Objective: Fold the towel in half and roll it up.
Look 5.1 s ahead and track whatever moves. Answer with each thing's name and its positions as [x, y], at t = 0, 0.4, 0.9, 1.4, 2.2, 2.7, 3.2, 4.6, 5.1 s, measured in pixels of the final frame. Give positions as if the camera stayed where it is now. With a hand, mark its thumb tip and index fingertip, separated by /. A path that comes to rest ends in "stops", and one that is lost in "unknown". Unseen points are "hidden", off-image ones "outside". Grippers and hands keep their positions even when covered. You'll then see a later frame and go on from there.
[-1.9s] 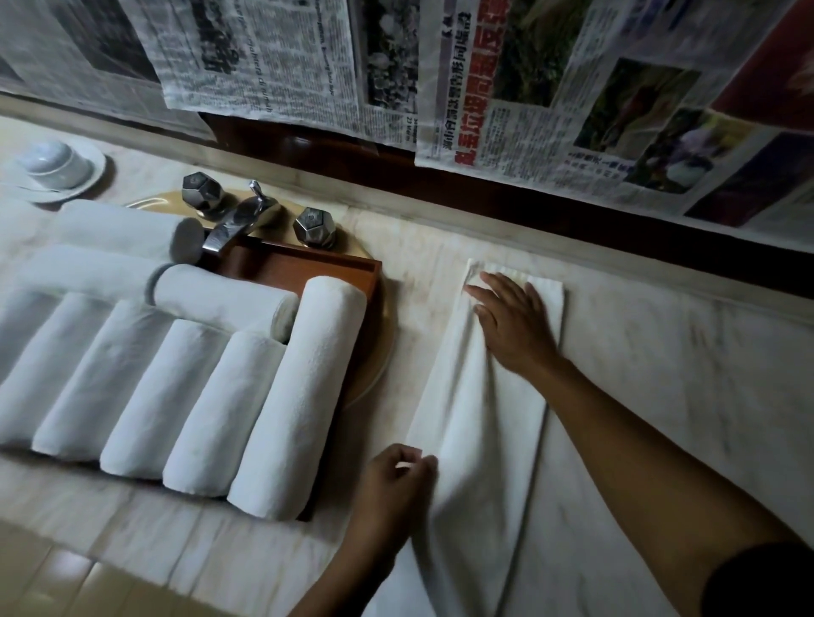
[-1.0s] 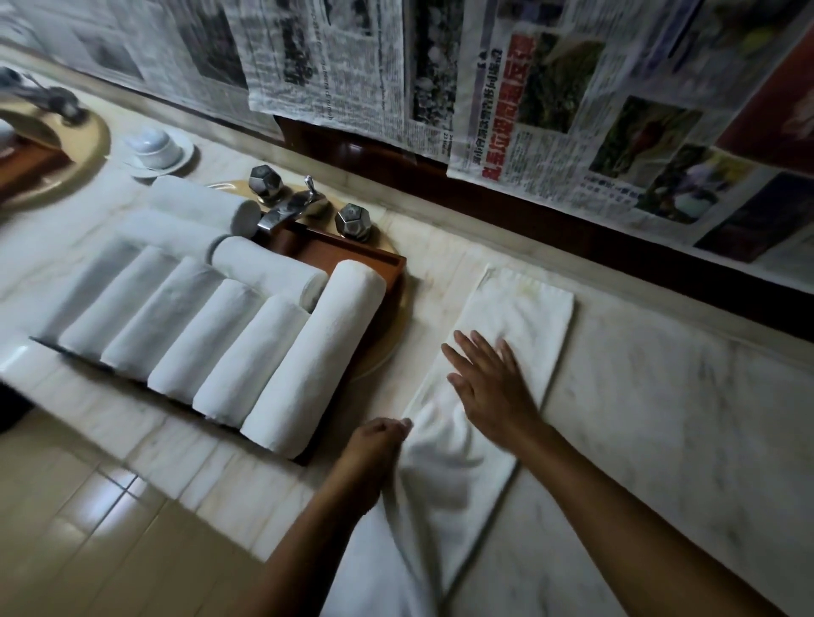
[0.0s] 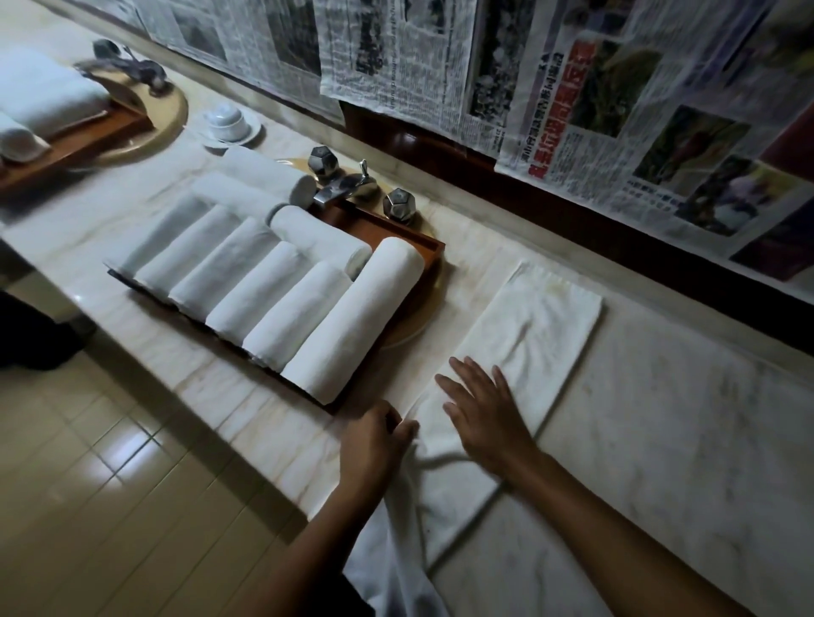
white towel: [460, 430] [466, 429] [469, 424] [472, 426] [449, 454] [463, 430] [458, 432] [494, 397] [481, 390]
left hand: [413, 422]/[398, 430] [423, 479]/[419, 503] [369, 466]/[355, 488] [386, 490]/[368, 493] [287, 616]/outside [251, 616]/[257, 603] [422, 486]/[429, 459] [472, 452]/[484, 418] [459, 492]/[473, 444]
right hand: [451, 401]/[442, 377] [465, 381]/[449, 361] [464, 383]/[450, 362] [422, 451]/[411, 419] [428, 446]/[416, 416] [424, 449]/[412, 418] [473, 388]/[468, 364] [496, 347]/[498, 316] [463, 403]/[451, 368]

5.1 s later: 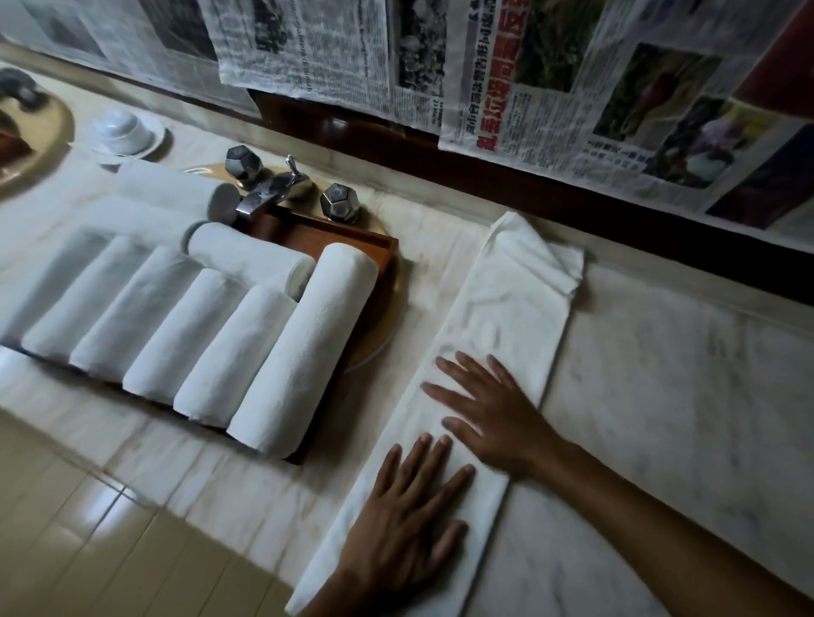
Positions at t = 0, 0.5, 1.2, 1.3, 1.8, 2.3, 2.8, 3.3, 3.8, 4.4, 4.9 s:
white towel: [464, 401] [462, 416] [468, 403] [470, 401] [471, 396] [459, 423] [455, 442] [450, 465] [454, 471] [454, 477] [456, 468]
left hand: [457, 522]/[464, 465] [458, 525]/[465, 467] [461, 553]/[466, 486] [461, 549]/[465, 483] [460, 547]/[463, 479] [401, 555]/[425, 497] [324, 605]/[352, 570] [297, 601]/[326, 614] [328, 592]/[338, 590] [337, 583]/[342, 578] [301, 602]/[332, 606]
right hand: [446, 418]/[427, 381] [440, 414]/[434, 371] [465, 349]/[452, 318] [475, 314]/[467, 286] [498, 451]/[513, 403] [458, 600]/[463, 571] outside outside outside outside outside

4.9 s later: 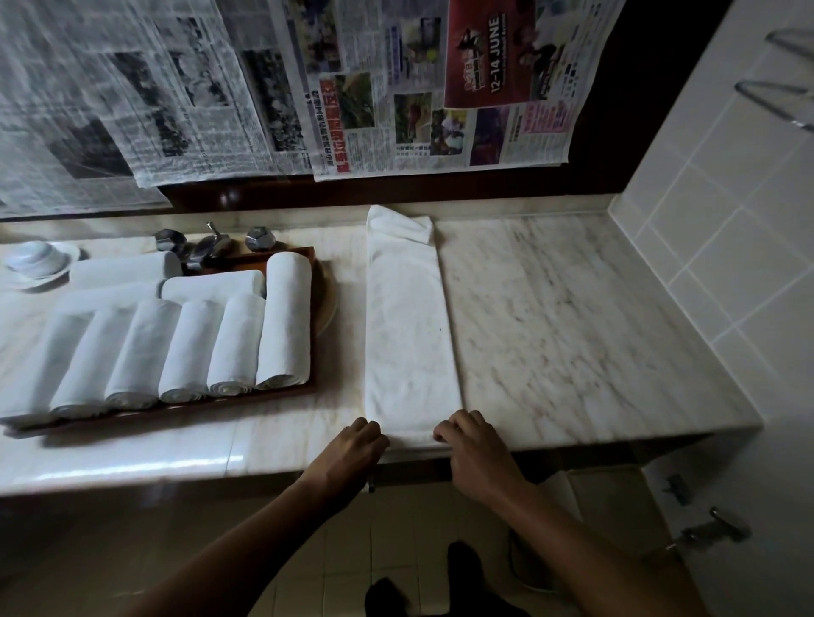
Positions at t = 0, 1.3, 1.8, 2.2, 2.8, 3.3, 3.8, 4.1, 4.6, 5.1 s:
left hand: [356, 470]/[377, 458] [367, 427]/[373, 421] [355, 448]/[376, 430] [374, 437]/[374, 431] [374, 420]/[369, 415] [379, 472]/[395, 416] [378, 456]/[391, 445] [378, 434]/[380, 432] [391, 439]/[391, 418] [380, 436]/[380, 432]
right hand: [467, 456]/[441, 442] [465, 421]/[452, 417] [467, 432]/[446, 418] [463, 429]/[457, 422] [453, 461]/[425, 425] [448, 440]/[425, 422] [454, 442]/[434, 426] [454, 443]/[435, 426] [447, 445]/[423, 429] [455, 442]/[424, 428]

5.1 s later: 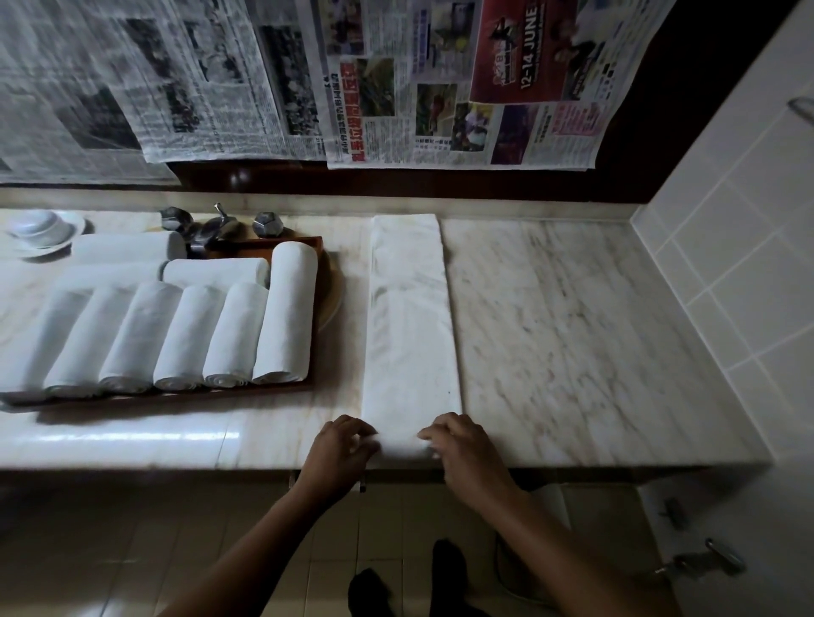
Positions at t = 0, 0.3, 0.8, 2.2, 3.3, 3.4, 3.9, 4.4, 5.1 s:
left hand: [376, 442]/[375, 436] [376, 436]/[376, 426] [357, 489]/[390, 430] [388, 426]/[374, 401] [368, 462]/[379, 443] [369, 458]/[380, 445] [379, 420]/[375, 421] [378, 414]/[366, 395] [393, 444]/[388, 419]
right hand: [451, 453]/[421, 436] [443, 464]/[420, 444] [453, 463]/[417, 432] [445, 454]/[427, 417] [437, 458]/[433, 427] [441, 447]/[434, 426] [447, 427]/[429, 415] [438, 447]/[423, 411] [425, 458]/[431, 420]

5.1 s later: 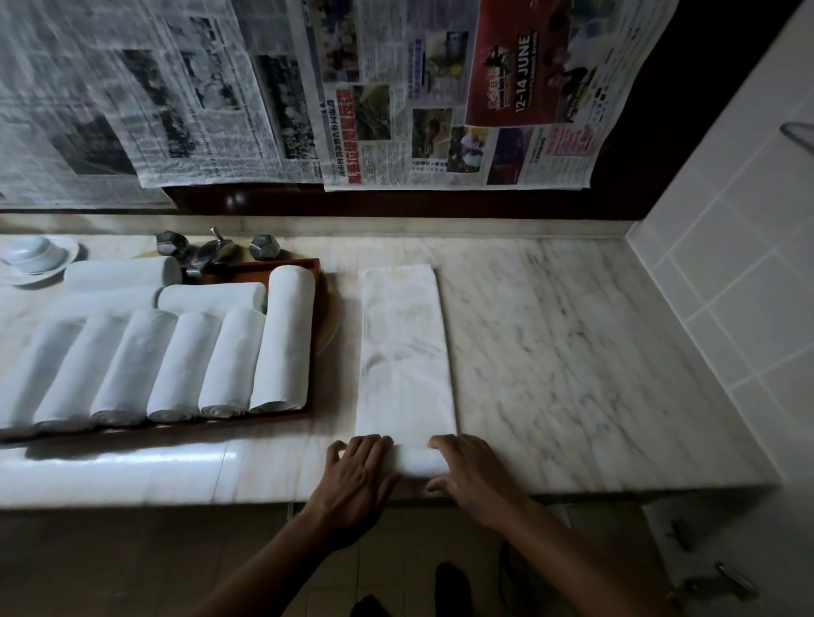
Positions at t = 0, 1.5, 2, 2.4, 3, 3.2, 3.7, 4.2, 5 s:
left hand: [395, 474]/[389, 447] [394, 491]/[397, 445] [400, 478]/[396, 452] [402, 467]/[394, 442] [404, 460]/[395, 437] [404, 459]/[394, 435] [386, 467]/[379, 435] [375, 443]/[373, 442] [375, 432]/[367, 422]
right hand: [428, 488]/[433, 447] [421, 468]/[411, 435] [385, 388]/[377, 357] [367, 314]/[366, 292] [418, 301]/[422, 281] [427, 370]/[420, 361] [435, 468]/[428, 442] [435, 444]/[431, 430] [412, 451]/[413, 422]

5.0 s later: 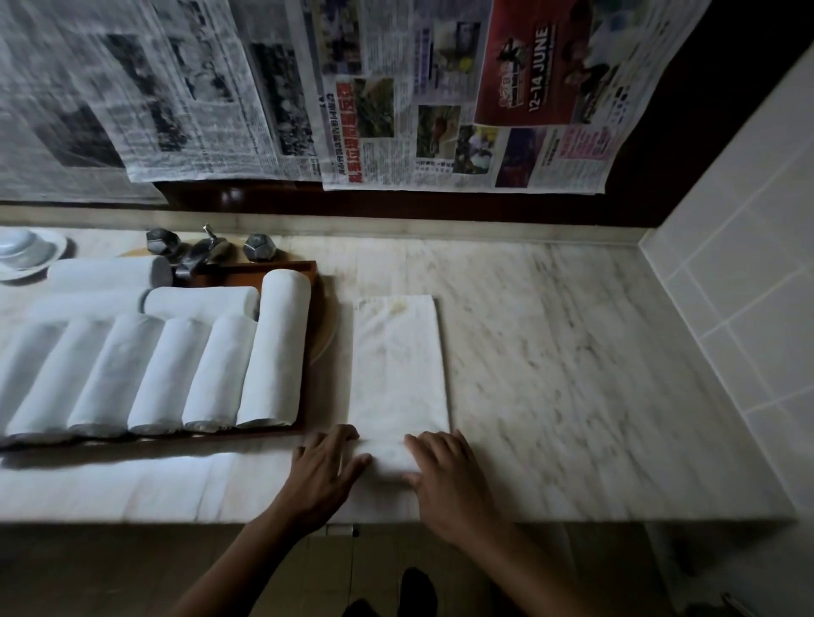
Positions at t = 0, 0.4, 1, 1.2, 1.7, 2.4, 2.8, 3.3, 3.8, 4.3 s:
white towel: [398, 399] [398, 395] [395, 381] [395, 378] [394, 381] [397, 414] [397, 406] [396, 400] [395, 426] [396, 420]
left hand: [367, 455]/[361, 439] [371, 435]/[359, 440] [372, 414]/[351, 423] [379, 428]/[368, 399] [388, 443]/[379, 401] [385, 439]/[375, 442] [384, 434]/[373, 430] [379, 471]/[379, 413] [378, 456]/[374, 446] [383, 430]/[379, 435]
right hand: [408, 473]/[409, 440] [408, 452]/[410, 438] [420, 469]/[404, 423] [430, 470]/[403, 419] [426, 448]/[400, 402] [401, 464]/[409, 433] [420, 479]/[407, 432] [420, 459]/[404, 408] [406, 477]/[415, 437] [409, 462]/[409, 428]

